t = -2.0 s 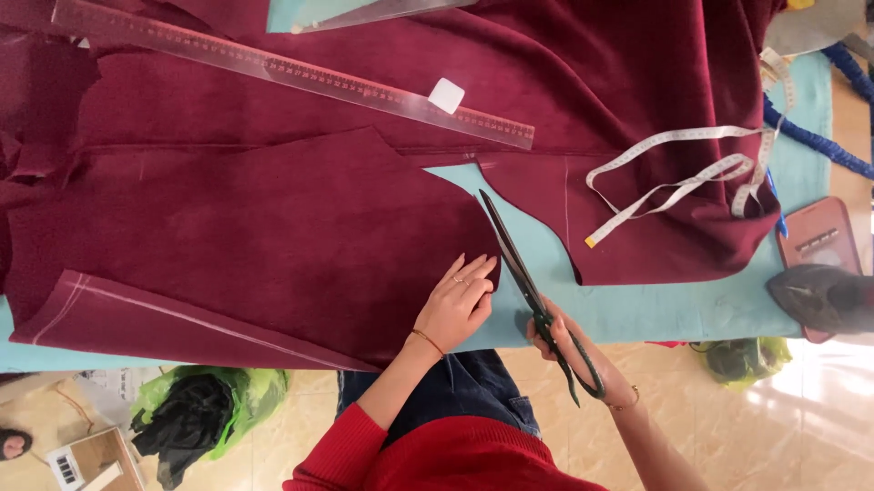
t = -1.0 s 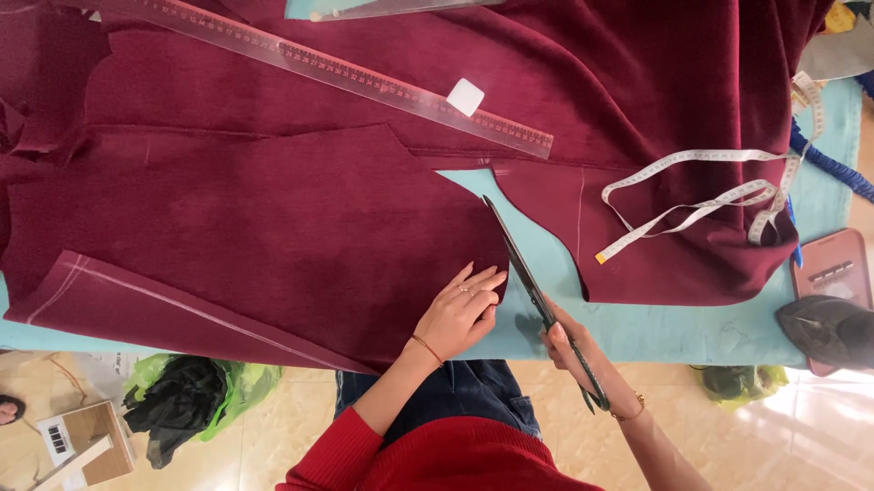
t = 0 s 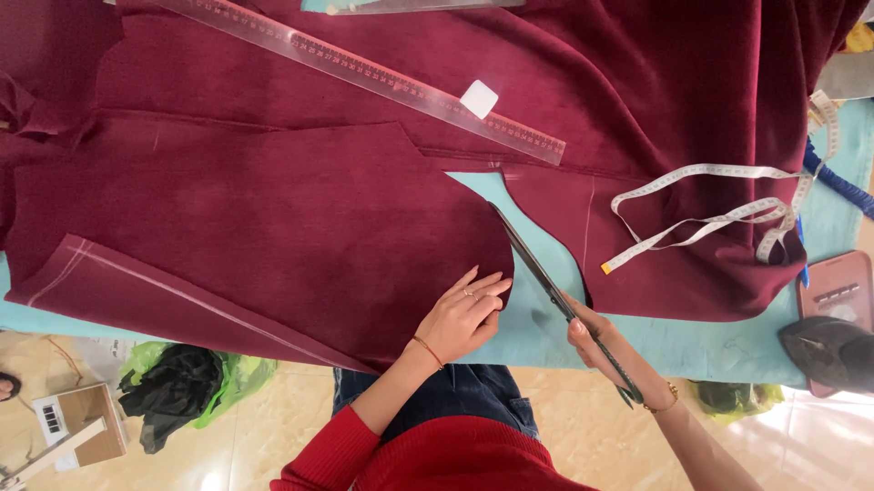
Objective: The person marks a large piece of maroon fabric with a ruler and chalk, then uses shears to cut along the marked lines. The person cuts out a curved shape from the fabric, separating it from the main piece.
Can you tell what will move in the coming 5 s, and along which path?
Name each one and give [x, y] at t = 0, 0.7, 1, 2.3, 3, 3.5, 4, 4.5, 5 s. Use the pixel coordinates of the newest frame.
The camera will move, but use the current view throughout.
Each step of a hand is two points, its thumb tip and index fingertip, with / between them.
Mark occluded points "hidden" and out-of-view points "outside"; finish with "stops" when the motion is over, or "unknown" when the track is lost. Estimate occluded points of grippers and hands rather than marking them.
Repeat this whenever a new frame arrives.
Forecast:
black tailor's shears: [559, 301] [562, 283] [566, 280] [562, 252] [553, 247] [561, 266] [559, 385] [458, 440] [439, 455]
left hand: [497, 309]/[496, 311] [498, 309]/[497, 310] [499, 310]/[498, 310] [498, 308]/[498, 308] [496, 310]/[497, 309] [508, 324]/[506, 312] [469, 392]/[471, 372] [375, 379]/[398, 369] [365, 362]/[389, 370]
right hand: [572, 316]/[551, 291] [573, 297]/[555, 272] [578, 291]/[555, 269] [557, 266]/[543, 234] [553, 261]/[537, 232] [557, 282]/[542, 264] [571, 402]/[533, 389] [463, 477]/[443, 422] outside/[431, 430]

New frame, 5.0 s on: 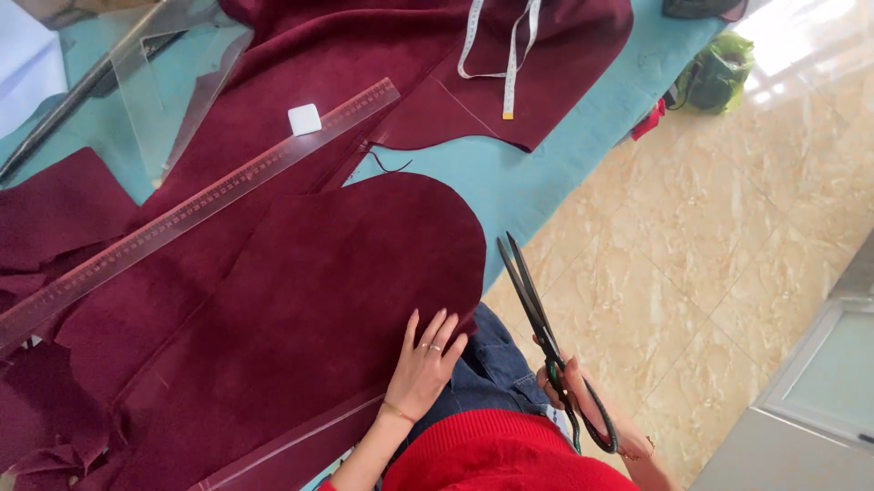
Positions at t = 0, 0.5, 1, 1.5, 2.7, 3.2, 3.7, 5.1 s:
black tailor's shears: [549, 344] [528, 320] [508, 300] [494, 298] [536, 318] [518, 340] [494, 349] [485, 345]
left hand: [445, 348]/[463, 336] [367, 185]/[375, 161] [393, 144]/[386, 109] [409, 179]/[395, 179] [452, 323]/[469, 302] [459, 345]/[475, 329] [462, 352]/[477, 333] [456, 352]/[473, 333]
right hand: [573, 359]/[530, 336] [538, 335]/[510, 328] [496, 320]/[492, 314] [473, 318]/[479, 313] [534, 333]/[520, 327] [520, 355]/[500, 346] [508, 364]/[479, 341] [480, 349]/[465, 358]

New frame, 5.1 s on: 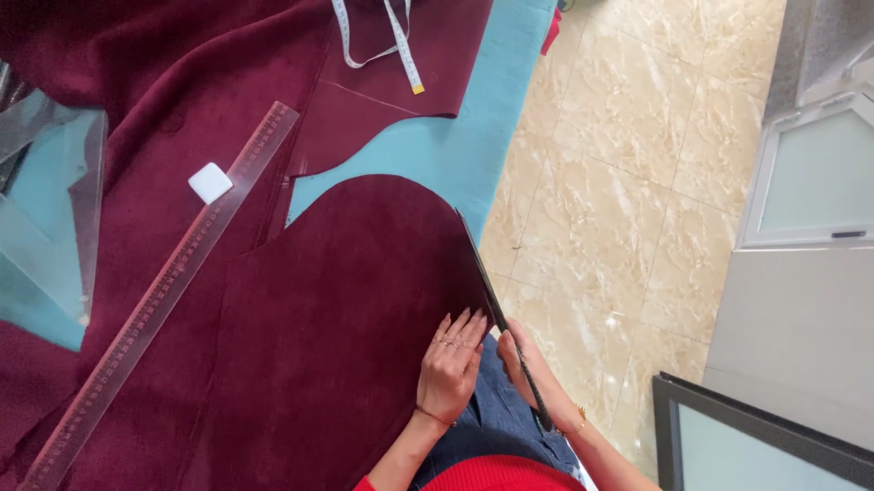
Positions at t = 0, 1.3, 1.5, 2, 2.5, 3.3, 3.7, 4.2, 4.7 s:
black tailor's shears: [503, 323] [514, 297] [516, 295] [526, 285] [526, 277] [574, 298] [588, 281] [591, 147] [537, 162]
curved maroon fabric piece: [328, 375] [328, 375] [328, 375] [328, 375] [328, 375] [328, 375] [287, 400] [286, 405] [324, 405]
left hand: [479, 343]/[487, 317] [480, 343]/[488, 318] [479, 343]/[488, 318] [480, 343]/[489, 318] [480, 343]/[489, 318] [476, 340]/[485, 319] [320, 341]/[311, 329] [399, 243]/[357, 234] [484, 207]/[475, 213]
right hand: [501, 330]/[489, 343] [518, 302]/[495, 305] [518, 299]/[497, 304] [527, 291]/[506, 295] [522, 285]/[510, 288] [585, 302]/[554, 297] [597, 286]/[567, 279] [601, 150]/[570, 153] [556, 152]/[518, 180]

